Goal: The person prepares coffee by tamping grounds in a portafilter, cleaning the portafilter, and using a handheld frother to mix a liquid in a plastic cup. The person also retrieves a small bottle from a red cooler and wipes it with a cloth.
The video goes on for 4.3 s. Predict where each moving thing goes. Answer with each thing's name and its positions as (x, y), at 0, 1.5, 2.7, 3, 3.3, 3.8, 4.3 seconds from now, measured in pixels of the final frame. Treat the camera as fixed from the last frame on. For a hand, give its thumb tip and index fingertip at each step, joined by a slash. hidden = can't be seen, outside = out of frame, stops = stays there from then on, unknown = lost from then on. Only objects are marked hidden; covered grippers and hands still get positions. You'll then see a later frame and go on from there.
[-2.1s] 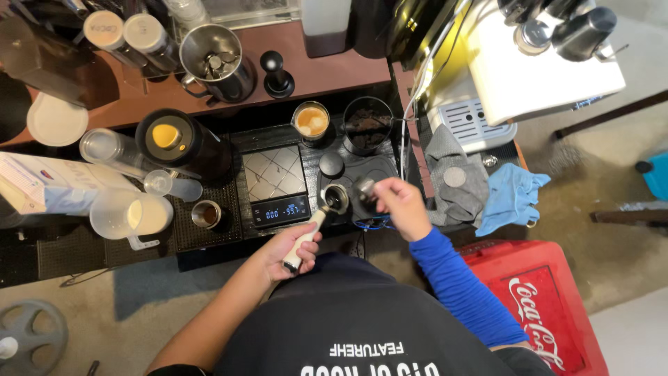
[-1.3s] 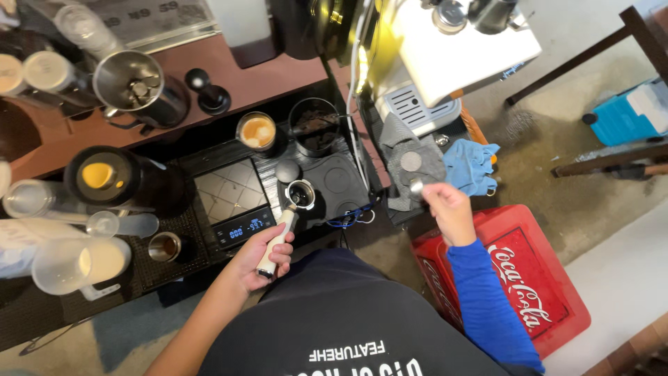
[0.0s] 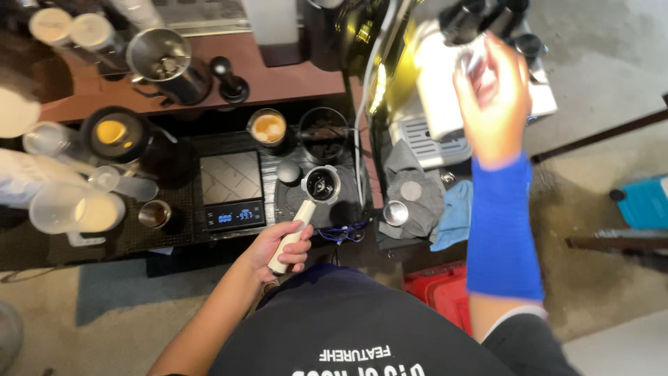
white-handled portafilter: (305, 213) (205, 227) (178, 237) (187, 231) (170, 238) (48, 264) (71, 262)
steel filter basket: (475, 65) (204, 200) (163, 221) (183, 201) (185, 203) (45, 223) (73, 226)
left hand: (298, 222)/(301, 236) (204, 234)/(204, 248) (178, 250)/(179, 261) (193, 244)/(197, 254) (170, 246)/(171, 259) (45, 278)/(62, 290) (79, 277)/(88, 283)
right hand: (457, 77)/(484, 44) (217, 223)/(210, 216) (188, 236)/(160, 229) (180, 216)/(185, 212) (172, 242)/(157, 223) (160, 250)/(166, 190) (165, 245)/(162, 213)

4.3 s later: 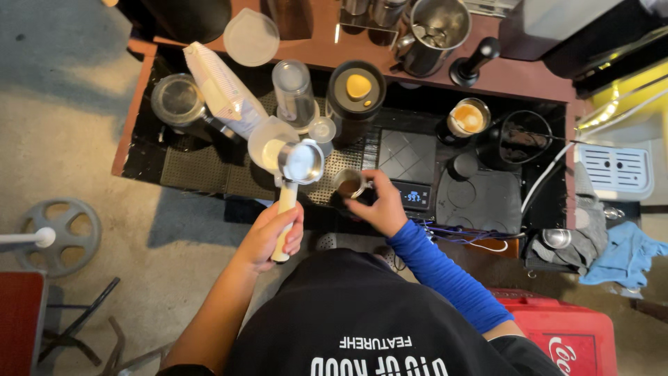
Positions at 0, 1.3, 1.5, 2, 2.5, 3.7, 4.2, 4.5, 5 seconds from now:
white-handled portafilter: (289, 195) (329, 211) (330, 212) (324, 205) (330, 199) (459, 218) (447, 223) (450, 223) (456, 221)
steel filter basket: (302, 162) (341, 183) (343, 184) hidden hidden hidden hidden hidden (476, 202)
small metal dosing cup: (351, 186) (356, 185) (352, 187) (335, 180) (347, 173) (504, 200) (500, 207) (514, 206) (541, 191)
left hand: (293, 211)/(298, 220) (332, 224)/(327, 232) (331, 226)/(328, 232) (325, 218)/(321, 231) (338, 221)/(326, 218) (456, 241)/(447, 232) (445, 244)/(433, 238) (448, 243)/(435, 238) (449, 243)/(439, 236)
right hand: (349, 205)/(359, 174) (342, 200)/(362, 169) (339, 200)/(357, 177) (334, 196)/(336, 163) (340, 192)/(348, 160) (485, 208)/(516, 188) (486, 219)/(502, 193) (500, 220)/(517, 189) (536, 203)/(551, 175)

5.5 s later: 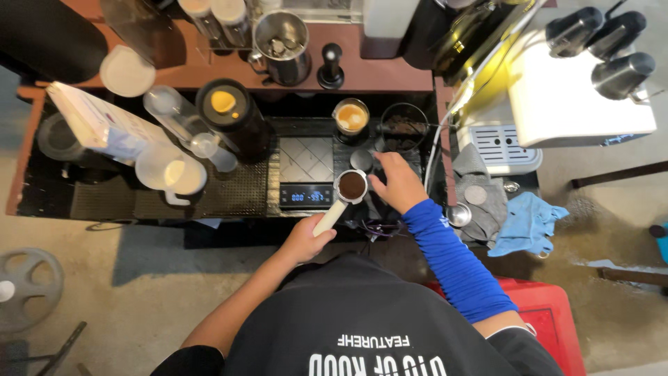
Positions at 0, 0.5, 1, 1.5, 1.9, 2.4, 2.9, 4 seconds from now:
white-handled portafilter: (337, 208) (318, 196) (337, 203) (341, 202) (341, 205) (342, 202) (342, 196) (325, 164)
steel filter basket: (352, 185) (335, 173) (358, 187) hidden hidden hidden hidden (346, 141)
round black coffee distributor: (361, 160) (365, 164) (371, 187) (365, 186) (363, 187) (361, 184) (362, 178) (394, 61)
left hand: (334, 233)/(332, 225) (312, 220)/(306, 217) (325, 224)/(321, 217) (328, 224)/(324, 218) (329, 225)/(324, 219) (329, 222)/(324, 215) (330, 217)/(323, 212) (316, 190)/(310, 186)
right hand: (372, 179)/(377, 152) (354, 176)/(365, 144) (360, 204)/(367, 169) (357, 203)/(360, 168) (351, 191)/(371, 153) (348, 187)/(359, 145) (356, 192)/(356, 147) (375, 71)/(400, 43)

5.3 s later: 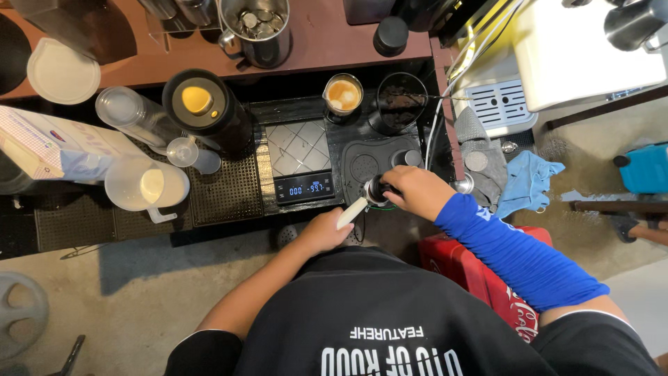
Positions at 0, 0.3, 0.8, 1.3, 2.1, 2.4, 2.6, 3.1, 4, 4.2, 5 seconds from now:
white-handled portafilter: (357, 207) (357, 204) (359, 205) (362, 204) (365, 204) (366, 202) (367, 202) (367, 198) (365, 200) (364, 197) (364, 193)
black-handled tamper: (382, 189) (381, 185) (380, 189) (379, 184) (385, 185) (384, 183) (384, 183) (388, 180) (385, 183) (385, 180) (386, 174)
left hand: (352, 226)/(342, 221) (352, 223)/(342, 219) (353, 223)/(345, 216) (352, 221)/(346, 215) (357, 222)/(349, 216) (359, 218)/(351, 214) (357, 219)/(350, 215) (360, 215)/(352, 209) (358, 216)/(350, 211) (356, 213)/(349, 209) (354, 210)/(348, 206)
right hand: (387, 197)/(386, 182) (384, 195)/(384, 181) (386, 197)/(394, 187) (384, 193)/(395, 183) (389, 195)/(400, 186) (392, 195)/(401, 183) (388, 193)/(399, 181) (393, 193)/(402, 179) (408, 189)/(403, 181) (397, 189)/(398, 175) (382, 182)/(400, 170)

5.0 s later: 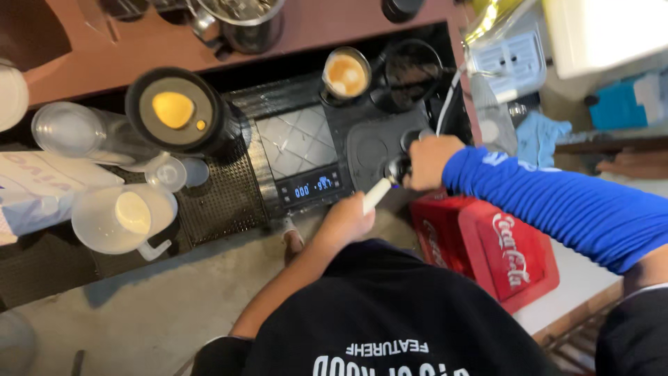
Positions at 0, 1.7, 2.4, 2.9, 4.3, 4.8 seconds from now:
white-handled portafilter: (380, 190) (381, 196) (396, 188) (436, 179) (574, 144) (545, 127)
steel filter basket: hidden (400, 175) (406, 163) (454, 154) (590, 125) hidden
black-handled tamper: (403, 168) hidden outside stops
round metal puck screen: (487, 132) (487, 132) (487, 132) (520, 148) (589, 124) hidden
left hand: (371, 210)/(363, 205) (370, 216)/(359, 208) (395, 214)/(385, 213) (429, 206)/(411, 202) (569, 149)/(535, 143) (622, 81)/outside

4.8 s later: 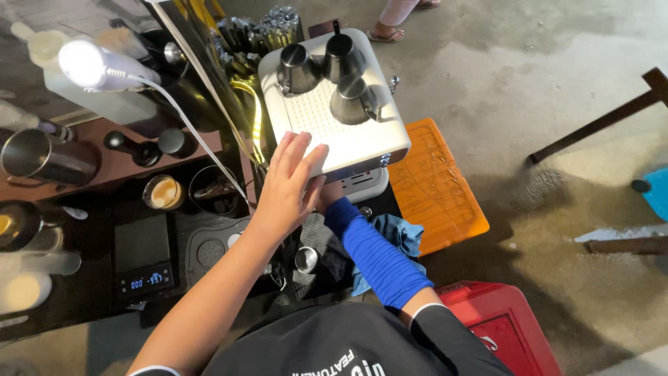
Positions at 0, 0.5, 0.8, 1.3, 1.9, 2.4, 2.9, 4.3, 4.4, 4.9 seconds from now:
white-handled portafilter: (344, 213) (335, 199) (359, 190) (357, 184) stops
small dark metal pitcher: (352, 100) (352, 100) (352, 100) (352, 100) (324, 190) (341, 212) hidden hidden hidden hidden
left hand: (321, 178)/(323, 146) (331, 173)/(326, 143) (334, 171)/(327, 143) (347, 133)/(325, 104) (337, 194)/(308, 195) (283, 206)/(290, 214) (290, 237)/(297, 232) (296, 242)/(302, 235) (295, 243)/(301, 236) (267, 249)/(281, 251)
right hand: (314, 169)/(305, 159) (344, 172)/(329, 177) (354, 171)/(347, 179) (410, 177)/(411, 180) (351, 229)/(349, 215) (350, 228)/(345, 236) (365, 162)/(359, 168) (410, 144)/(426, 130) (411, 142)/(428, 130) (406, 208)/(412, 199)

